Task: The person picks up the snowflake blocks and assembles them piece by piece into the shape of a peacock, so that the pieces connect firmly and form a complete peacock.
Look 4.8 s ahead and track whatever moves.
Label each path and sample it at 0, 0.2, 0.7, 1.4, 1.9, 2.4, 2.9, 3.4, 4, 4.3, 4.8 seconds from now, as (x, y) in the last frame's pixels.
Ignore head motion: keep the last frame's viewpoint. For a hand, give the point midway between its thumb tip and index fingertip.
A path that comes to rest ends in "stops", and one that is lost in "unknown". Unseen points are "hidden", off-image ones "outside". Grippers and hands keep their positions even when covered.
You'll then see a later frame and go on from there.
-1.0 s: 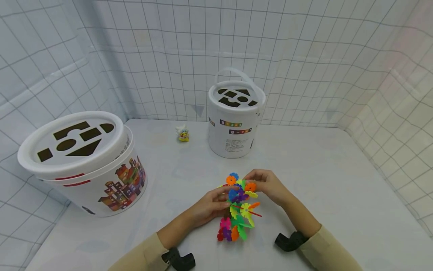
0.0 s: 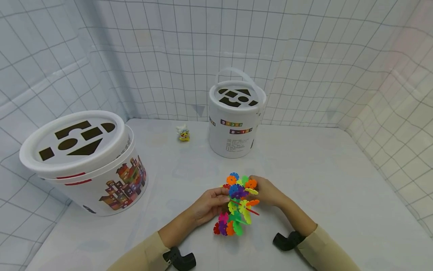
multicolored snowflake block peacock assembly: (236, 207) (235, 209) (234, 213) (232, 224) (240, 216) (243, 220) (241, 222) (245, 217) (246, 212) (245, 215) (244, 216)
dark blue snowflake disc: (236, 188) (236, 188) (236, 188) (236, 188) hidden hidden hidden hidden hidden (244, 180) (244, 183)
left hand: (224, 196) (224, 198) (225, 203) (229, 216) (227, 207) (229, 210) (230, 212) (229, 208) (228, 201) (230, 195) (231, 197)
right hand: (237, 192) (236, 186) (234, 187) (234, 197) (232, 186) (232, 189) (230, 192) (237, 181) (236, 186) (238, 178) (237, 179)

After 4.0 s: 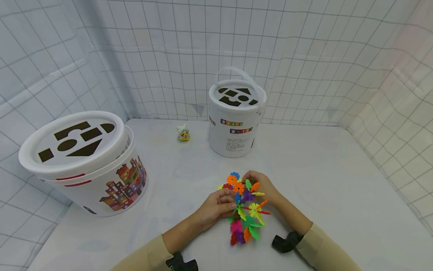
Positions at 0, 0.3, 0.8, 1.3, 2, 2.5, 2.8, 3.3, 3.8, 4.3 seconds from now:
multicolored snowflake block peacock assembly: (246, 212) (246, 215) (244, 216) (243, 220) (248, 216) (247, 212) (246, 211) (247, 212) (246, 214) (244, 214)
dark blue snowflake disc: hidden (244, 179) (245, 182) (241, 187) (240, 183) (237, 179) (236, 179) (237, 179) stops

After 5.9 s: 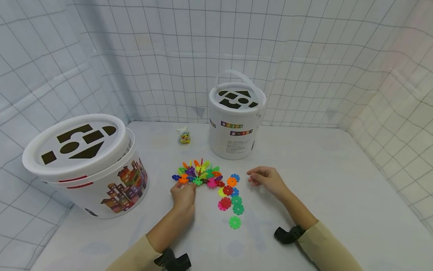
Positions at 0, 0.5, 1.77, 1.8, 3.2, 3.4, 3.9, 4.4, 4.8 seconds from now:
red snowflake disc: (226, 202) (226, 202) (221, 191) (221, 191) (224, 191) stops
orange snowflake disc: (232, 182) (232, 182) (232, 191) (233, 191) (230, 192) (226, 185) (223, 186) stops
blue snowflake disc: (235, 178) (235, 178) (235, 178) (235, 178) (235, 178) (235, 178) (236, 179) (236, 186) (234, 191)
left hand: (181, 184) (217, 201) (218, 190) stops
right hand: (242, 174) (229, 182) (229, 191) (229, 192) (229, 189) (233, 180) (230, 179) (229, 187) (226, 192)

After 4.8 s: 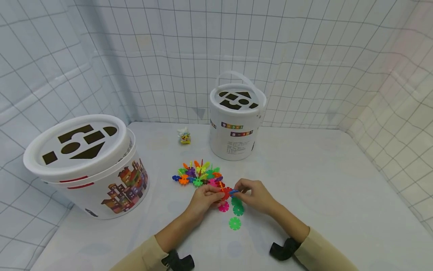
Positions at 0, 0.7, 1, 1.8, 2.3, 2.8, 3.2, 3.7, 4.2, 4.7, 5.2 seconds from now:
red snowflake disc: (226, 193) (226, 193) (228, 196) (233, 211) (228, 190) (227, 190) (228, 193) (229, 195) (234, 204) (225, 200) (226, 197)
orange snowflake disc: (221, 186) (222, 189) (223, 192) (224, 213) (224, 200) (222, 199) (223, 201) (224, 204) (236, 211) (226, 208) (228, 206)
blue snowflake disc: (234, 192) (233, 194) (235, 194) (230, 203) (221, 187) (219, 186) (222, 189) (222, 192) hidden hidden hidden
teal green snowflake disc: (238, 210) (238, 210) (238, 210) (238, 210) (238, 209) (239, 188) (239, 192) (238, 195) (234, 198) (228, 192) (226, 189)
left hand: (216, 192) (217, 195) (215, 185) (222, 207) (216, 194) (215, 192) (218, 195) (219, 197) (221, 191) stops
right hand: (227, 193) (226, 198) (228, 195) (226, 198) (229, 211) (230, 191) (229, 195) (229, 198) (227, 197) (227, 202) (230, 208)

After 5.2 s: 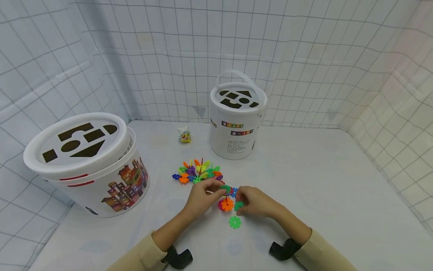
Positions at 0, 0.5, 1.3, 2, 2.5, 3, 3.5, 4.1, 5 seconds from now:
orange snowflake disc: (227, 205) (227, 205) (228, 205) (226, 212) (229, 212) (216, 209) (196, 203) (194, 198) (194, 197)
teal green snowflake disc: (226, 188) (226, 189) (227, 192) (227, 196) (229, 194) (219, 188) (198, 182) (194, 179) (195, 179)
teal green snowflake disc: (239, 205) (237, 190) (236, 193) (233, 200) (235, 194) (227, 192) (203, 185) (198, 181) (199, 181)
left hand: (218, 188) (219, 191) (219, 193) (220, 198) (221, 195) (214, 190) (190, 186) (184, 182) (186, 183)
right hand: (230, 207) (230, 188) (229, 189) (226, 195) (227, 190) (228, 186) (214, 164) (196, 166) (195, 168)

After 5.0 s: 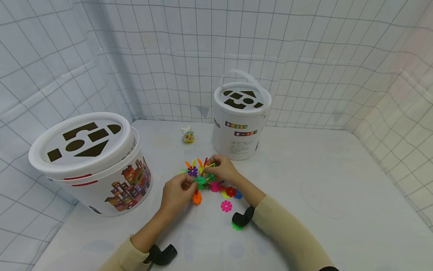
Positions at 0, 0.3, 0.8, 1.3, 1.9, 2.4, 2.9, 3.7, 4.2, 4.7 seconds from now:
pink snowflake disc: (226, 206) (226, 206) (226, 206) (226, 206) (226, 206) (226, 206) (226, 206) (226, 206) (226, 202) (226, 197)
left hand: (189, 183) (189, 183) (188, 185) (187, 188) (192, 183) (192, 180) (191, 163) (220, 206) (219, 200) (219, 194)
right hand: (198, 168) (198, 169) (198, 169) (198, 169) (197, 170) (197, 169) (201, 164) (224, 189) (228, 192) (227, 196)

